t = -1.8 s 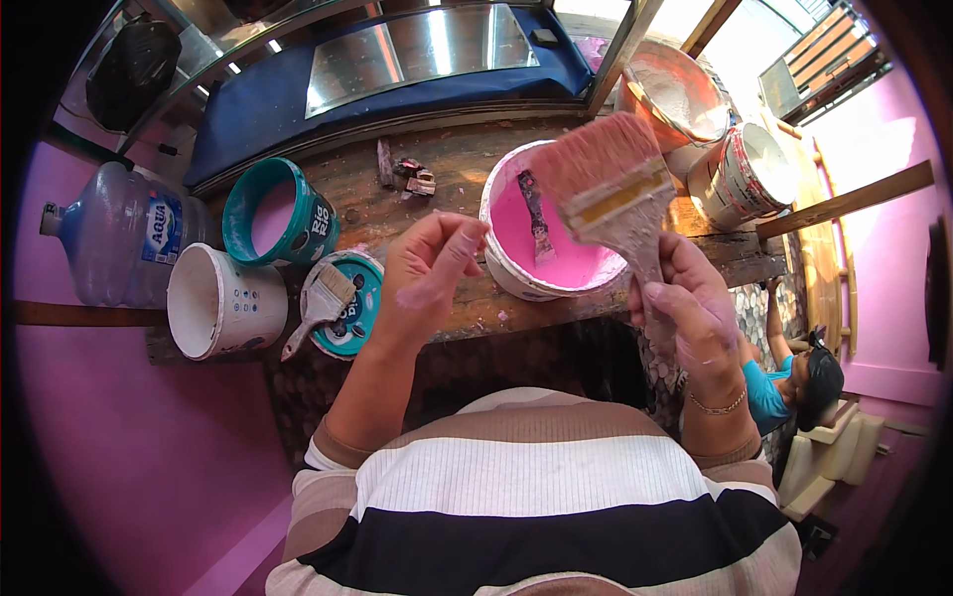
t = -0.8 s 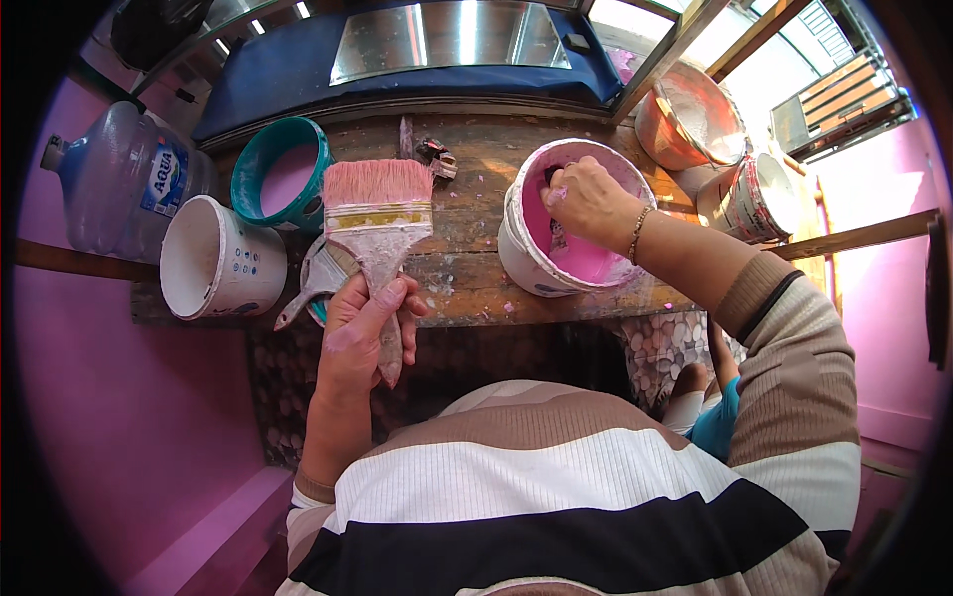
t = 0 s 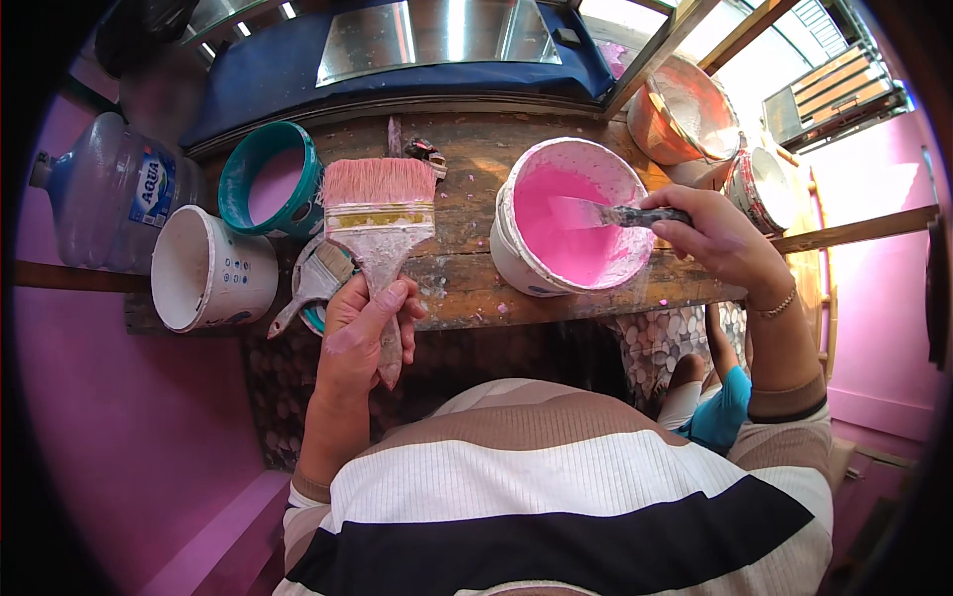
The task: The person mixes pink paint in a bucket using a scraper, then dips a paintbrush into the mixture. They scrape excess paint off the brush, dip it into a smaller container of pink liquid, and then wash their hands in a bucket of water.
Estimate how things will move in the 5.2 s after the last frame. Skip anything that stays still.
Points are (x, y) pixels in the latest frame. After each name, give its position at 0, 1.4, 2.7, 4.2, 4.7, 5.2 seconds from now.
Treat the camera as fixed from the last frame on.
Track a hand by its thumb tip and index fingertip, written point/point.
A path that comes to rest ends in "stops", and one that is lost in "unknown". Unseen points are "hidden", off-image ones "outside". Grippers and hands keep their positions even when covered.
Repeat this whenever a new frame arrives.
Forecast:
wide paintbrush with pink bristles: (380, 222) (470, 244) (597, 230) (584, 214) (591, 197) (582, 184)
metal scraper with black handle: (610, 216) (608, 240) (619, 239) (613, 214) (619, 241) (629, 247)
left hand: (396, 284)/(409, 284) (466, 318)/(458, 335) (582, 290)/(542, 295) (572, 248)/(541, 262) (578, 268)/(567, 272) (559, 258)/(544, 267)
right hand: (662, 234)/(653, 218) (669, 289)/(666, 263) (665, 271)/(665, 263) (638, 234)/(639, 249) (637, 269)/(647, 273) (654, 294)/(660, 287)

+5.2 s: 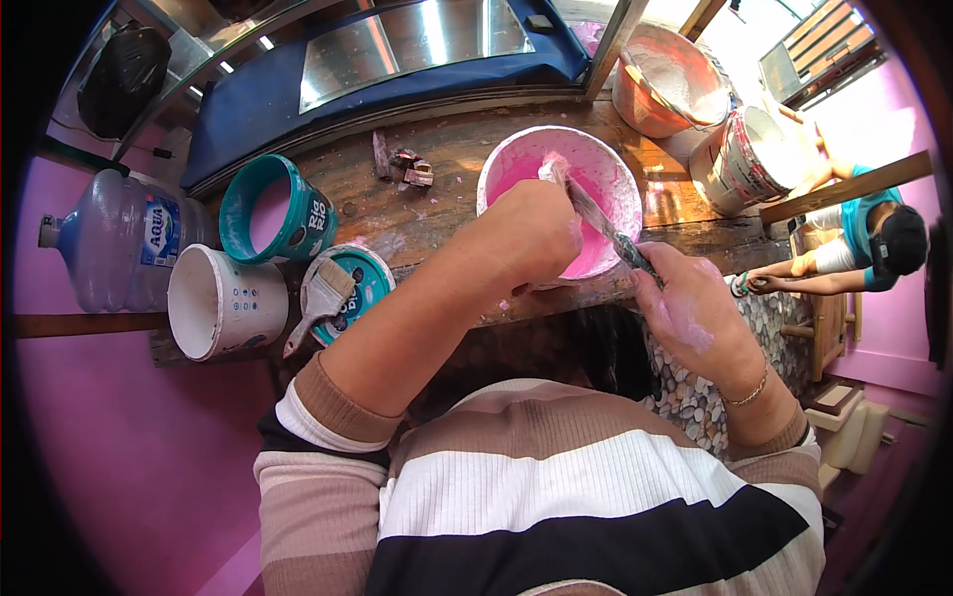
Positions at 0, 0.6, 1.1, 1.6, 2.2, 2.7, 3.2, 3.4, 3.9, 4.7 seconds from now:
wide paintbrush with pink bristles: (554, 173) (552, 184) (548, 201) (532, 195) (556, 208) (542, 177) (558, 190) (563, 187) (559, 181) (537, 218)
metal scraper with black handle: (610, 231) (581, 218) (637, 202) (606, 236) (601, 195) (591, 221) (624, 202) (600, 213) (613, 206) (644, 221)
left hand: (541, 251)/(527, 262) (552, 240)/(526, 268) (549, 232)/(517, 268) (535, 231)/(510, 261) (551, 259)/(530, 257) (544, 243)/(543, 239) (547, 259)/(539, 253) (560, 257)/(551, 253) (544, 254)/(543, 251) (535, 246)/(501, 210)
right hand: (641, 277)/(649, 268) (605, 258)/(614, 252) (684, 257)/(673, 250) (649, 292)/(651, 272) (656, 233)/(652, 223) (653, 270)/(651, 262) (674, 239)/(667, 212) (649, 252)/(636, 226) (669, 250)/(663, 224) (693, 279)/(686, 245)

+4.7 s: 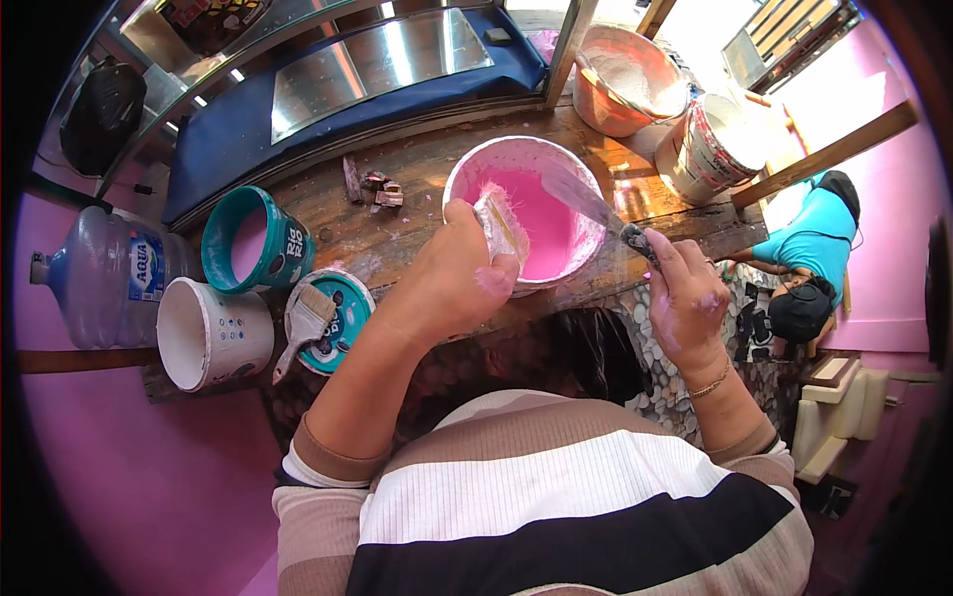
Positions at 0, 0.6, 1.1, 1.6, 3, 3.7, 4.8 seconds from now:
wide paintbrush with pink bristles: (500, 226) (506, 232) (515, 226) (506, 220) (490, 175) (493, 174) (501, 165)
metal scraper with black handle: (608, 218) (588, 224) (595, 217) (618, 214) (598, 232) (611, 239) (644, 236)
left hand: (500, 253)/(465, 222) (489, 271)/(467, 232) (492, 279)/(471, 240) (488, 294)/(466, 246) (453, 215)/(452, 178) (444, 217)/(447, 186) (451, 206)/(451, 189)
right hand: (663, 269)/(651, 236) (642, 274)/(641, 240) (631, 274)/(635, 248) (643, 280)/(648, 253) (628, 299)/(632, 274) (637, 303)/(643, 281) (656, 308)/(662, 285)

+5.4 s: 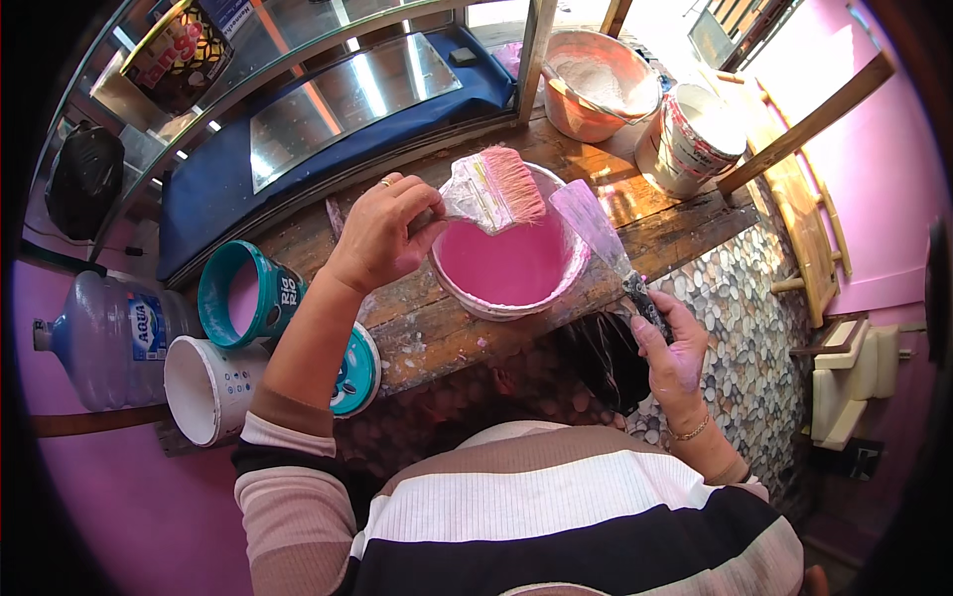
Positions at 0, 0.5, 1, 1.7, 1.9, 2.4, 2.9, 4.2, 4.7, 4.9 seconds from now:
wide paintbrush with pink bristles: (482, 192) (467, 191) (464, 192) (451, 195) (448, 196) stops
metal scraper with black handle: (610, 253) (600, 257) (597, 255) (593, 252) (590, 256) (592, 248) (599, 211) (278, 306) (225, 364) (228, 374)
left hand: (437, 228)/(434, 216) (415, 218)/(409, 200) (413, 224)/(410, 198) (406, 239)/(398, 202) (408, 240)/(400, 197) (420, 249)/(397, 160) (357, 365)/(271, 296) (309, 489)/(294, 471) stops

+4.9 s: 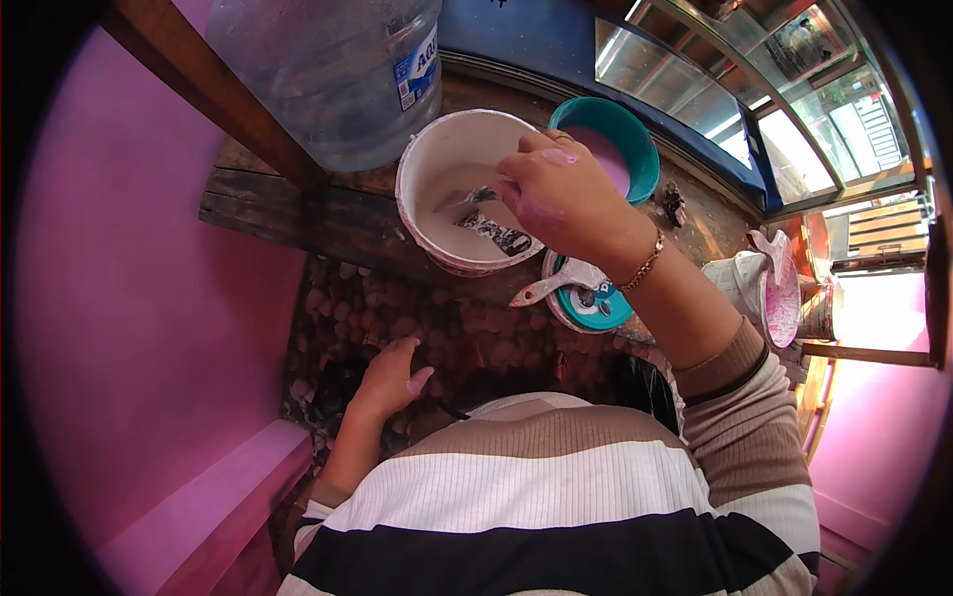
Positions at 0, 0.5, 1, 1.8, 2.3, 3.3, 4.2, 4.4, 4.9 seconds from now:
metal scraper with black handle: (474, 198) (500, 212) (500, 212) (537, 123) stops
white plastic bucket of water: (469, 191) (469, 191) (483, 182) (518, 105) (526, 99) stops
teal plastic bucket: (608, 148) (608, 148) (592, 159) (622, 164) stops
paint tub with teal lid: (591, 291) (591, 291) (591, 291) (591, 291) (587, 281) (420, 219) stops
small white-handled paintbrush: (569, 277) (569, 277) (569, 277) (569, 277) (574, 270) (394, 202) stops
left hand: (428, 373)/(414, 341) (381, 272)/(393, 243) (453, 239)/(440, 203) (489, 124)/(484, 94) (452, 193)/(456, 188) (398, 293)/(389, 280) (599, 195)/(595, 169) (616, 173)/(610, 153) (633, 128)/(607, 107)
right hand: (507, 188)/(507, 170) (601, 214)/(600, 205) (632, 183)/(637, 192) (671, 176)/(660, 189) (634, 302)/(639, 299) (472, 245)/(479, 233) (581, 177)/(583, 174) (590, 166)/(592, 167) (646, 111)/(625, 122)

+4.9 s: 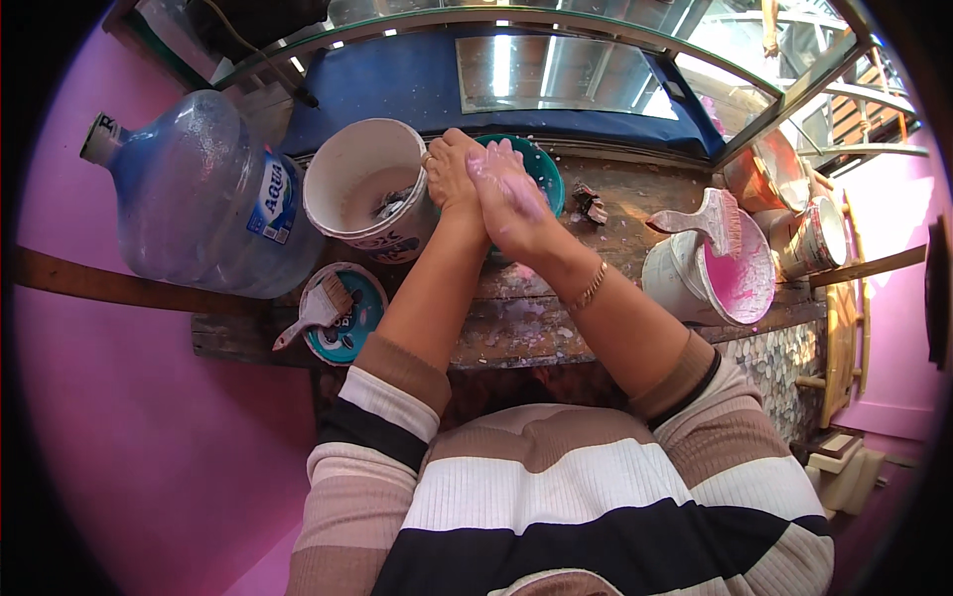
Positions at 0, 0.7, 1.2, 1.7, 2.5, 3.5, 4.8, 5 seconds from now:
left hand: (495, 156)/(461, 148) (508, 197)/(460, 160) (475, 209)/(456, 186) (500, 199)/(489, 195) (462, 128)/(432, 124) (475, 124)/(419, 95) (514, 156)/(478, 128) (554, 176)/(517, 146)
right hand: (479, 144)/(484, 153) (462, 154)/(460, 180) (488, 195)/(489, 197) (480, 148)/(473, 179) (462, 225)/(459, 179) (487, 209)/(481, 207) (479, 227)/(468, 209) (481, 203)/(474, 184)

